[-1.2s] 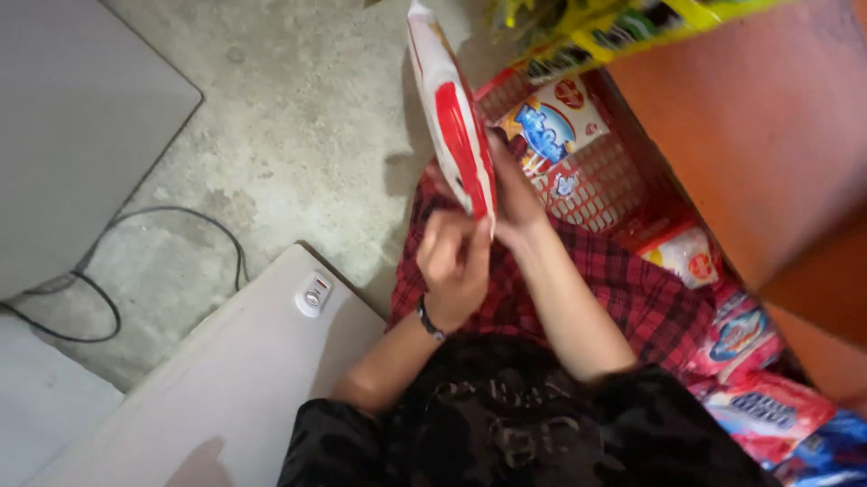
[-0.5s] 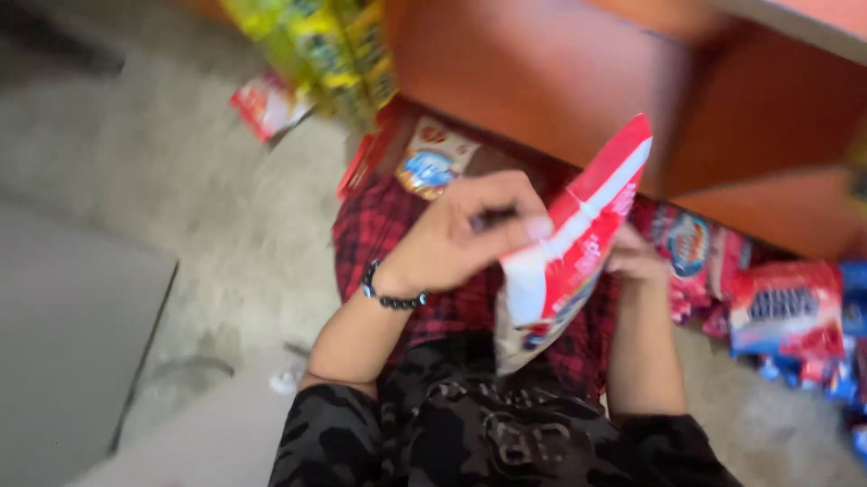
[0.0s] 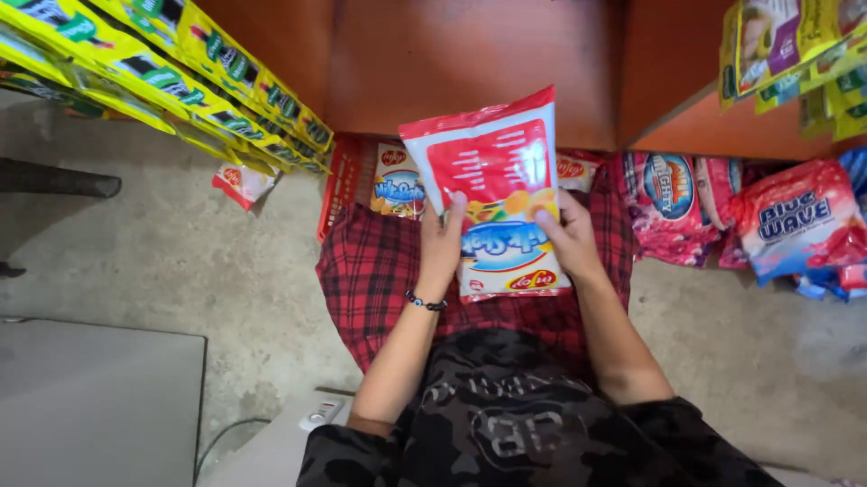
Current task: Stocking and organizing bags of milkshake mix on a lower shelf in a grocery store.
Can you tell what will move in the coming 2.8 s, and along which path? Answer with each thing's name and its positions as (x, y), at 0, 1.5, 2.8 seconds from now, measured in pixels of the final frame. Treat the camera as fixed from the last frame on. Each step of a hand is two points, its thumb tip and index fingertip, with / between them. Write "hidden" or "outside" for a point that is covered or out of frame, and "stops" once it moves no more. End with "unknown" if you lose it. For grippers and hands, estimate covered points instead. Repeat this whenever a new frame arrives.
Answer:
white and red milkshake mix bag: (493, 193) (505, 198) outside
left hand: (467, 201)/(461, 182) (499, 208)/(465, 147) (538, 233)/(495, 119)
right hand: (540, 211)/(534, 204) (557, 246)/(576, 194) (614, 197)/(622, 146)

